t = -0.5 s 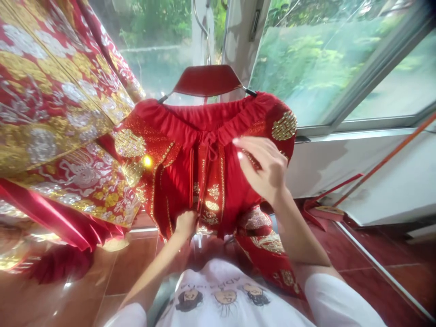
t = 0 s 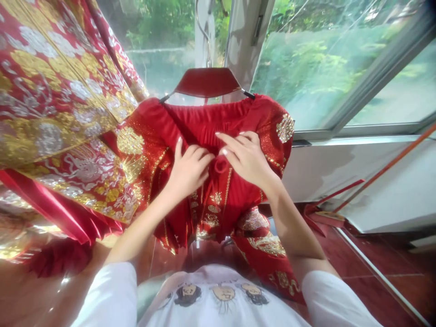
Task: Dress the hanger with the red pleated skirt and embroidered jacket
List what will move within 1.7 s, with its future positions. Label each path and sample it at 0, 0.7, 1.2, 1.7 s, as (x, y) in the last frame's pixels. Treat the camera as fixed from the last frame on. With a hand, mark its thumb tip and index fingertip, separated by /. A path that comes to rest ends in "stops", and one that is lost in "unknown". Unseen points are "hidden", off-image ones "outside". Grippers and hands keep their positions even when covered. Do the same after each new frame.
left hand: (207, 167)/(213, 159) (206, 170)/(209, 159) (199, 174)/(202, 179) (193, 181)/(193, 185)
right hand: (225, 149)/(214, 135) (211, 178)/(209, 176) (208, 178)/(205, 183) (213, 216)/(214, 225)

